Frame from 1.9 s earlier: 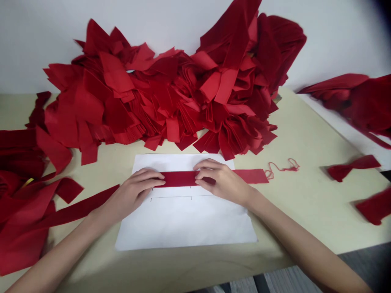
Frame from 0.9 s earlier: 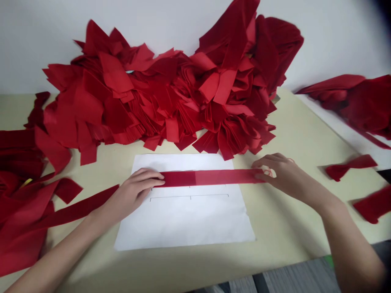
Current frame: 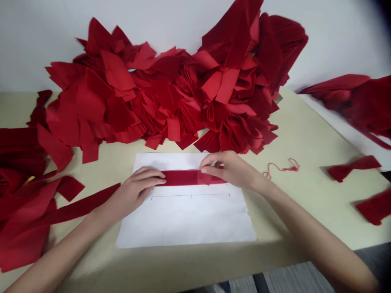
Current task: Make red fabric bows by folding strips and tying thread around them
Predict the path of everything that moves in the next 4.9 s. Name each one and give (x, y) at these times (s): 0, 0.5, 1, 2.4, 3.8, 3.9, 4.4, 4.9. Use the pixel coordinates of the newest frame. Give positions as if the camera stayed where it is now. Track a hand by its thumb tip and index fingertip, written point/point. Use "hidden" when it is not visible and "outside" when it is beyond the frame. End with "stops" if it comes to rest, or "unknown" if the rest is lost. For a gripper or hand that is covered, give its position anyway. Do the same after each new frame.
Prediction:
left hand: (154, 184)/(168, 184) (154, 183)/(167, 184) (154, 184)/(168, 184) (158, 184)/(166, 184) (185, 185)/(190, 184) (184, 184)/(190, 182) (186, 185)/(189, 179) (184, 182)/(189, 177)
right hand: (203, 167)/(203, 173) (194, 177)/(189, 175) (200, 183)/(195, 180) (195, 182)/(194, 182) (227, 175)/(219, 178) (227, 176)/(218, 177) (224, 175)/(217, 176) (224, 175)/(217, 169)

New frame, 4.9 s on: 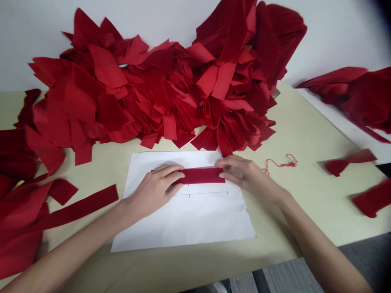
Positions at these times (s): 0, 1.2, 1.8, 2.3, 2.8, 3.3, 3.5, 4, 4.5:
left hand: (181, 182)/(186, 177) (182, 182)/(185, 177) (181, 182)/(185, 178) (184, 177)/(182, 185) stops
right hand: (222, 173)/(215, 167) (221, 172)/(217, 169) (223, 172)/(219, 175) (224, 176)/(220, 177) (224, 176)/(220, 177) (226, 174)/(220, 174) (226, 174)/(220, 174) (216, 165)/(212, 167) (193, 169)/(191, 176)

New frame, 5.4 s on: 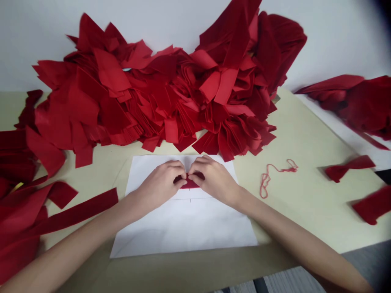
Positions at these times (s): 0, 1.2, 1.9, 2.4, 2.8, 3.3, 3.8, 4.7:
left hand: (182, 178)/(185, 185) (184, 179)/(184, 183) (180, 189)/(182, 190) (179, 187)/(183, 199) (178, 182)/(183, 191) (177, 182)/(180, 190) (174, 184)/(180, 189) (177, 184)/(177, 190)
right hand: (194, 173)/(192, 178) (193, 177)/(192, 181) (195, 187)/(192, 189) (191, 189)/(187, 190) (190, 186)/(190, 187) (191, 183)/(192, 186) (196, 180)/(195, 189) (193, 182)/(194, 186)

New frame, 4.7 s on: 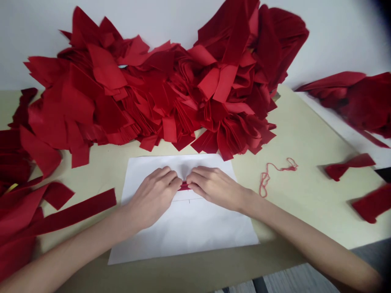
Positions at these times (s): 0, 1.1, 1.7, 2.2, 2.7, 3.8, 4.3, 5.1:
red fabric strip: (185, 186) (185, 185) (185, 185) (186, 186) (187, 194) (187, 196) (187, 193) (183, 174)
left hand: (175, 184)/(176, 190) (172, 193)/(175, 199) (177, 188)/(176, 197) (182, 185)/(177, 194) (184, 187)/(178, 199) (178, 199)/(177, 206) (178, 194)/(176, 205) (182, 172)/(184, 178)
right hand: (191, 182)/(192, 186) (195, 190)/(192, 192) (192, 186)/(194, 191) (189, 186)/(191, 190) unknown

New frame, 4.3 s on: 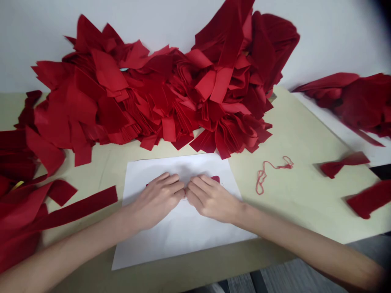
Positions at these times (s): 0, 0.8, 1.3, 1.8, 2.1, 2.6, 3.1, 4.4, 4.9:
red fabric strip: (186, 190) (181, 171) (184, 174) (181, 171) (181, 175) (181, 178) (184, 183) stops
left hand: (176, 191)/(175, 201) (181, 168)/(182, 174) (184, 175)/(184, 181) (183, 178)/(183, 175) (185, 179)/(183, 178) (183, 178)/(183, 178) (186, 180)/(185, 181) (186, 184)/(187, 183) (186, 185)/(187, 184)
right hand: (190, 190)/(193, 194) (196, 171)/(196, 170) (187, 175)/(185, 177) (186, 172)/(186, 178) (186, 175)/(185, 182) (200, 164)/(200, 168) (278, 160)/(271, 156) (267, 180)/(262, 180) (288, 172)/(290, 173)

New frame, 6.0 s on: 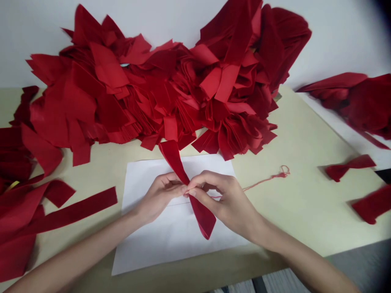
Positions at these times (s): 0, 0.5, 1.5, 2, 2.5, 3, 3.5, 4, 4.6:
red fabric strip: (189, 187) (191, 187) (193, 191) (192, 192) (190, 200) (192, 205) (190, 191) (194, 202) (192, 216)
red thread: (260, 182) (262, 182) (265, 182) (268, 181) (276, 181) (285, 181) (287, 182) (274, 184) (269, 184)
left hand: (190, 186)/(191, 187) (192, 190)/(190, 193) (195, 200)/(194, 194) (193, 193)/(196, 191) (190, 197)/(195, 199) (193, 202)/(195, 203) (189, 187)/(190, 188) (195, 197)/(194, 201) (192, 214)/(194, 215)
right hand: (193, 189)/(188, 193) (194, 189)/(192, 193) (201, 191)/(197, 196) (199, 189)/(194, 193) (208, 193)/(202, 197) (210, 184)/(210, 193) (210, 174)/(209, 180) (197, 177)/(197, 183) (192, 190)/(191, 193)

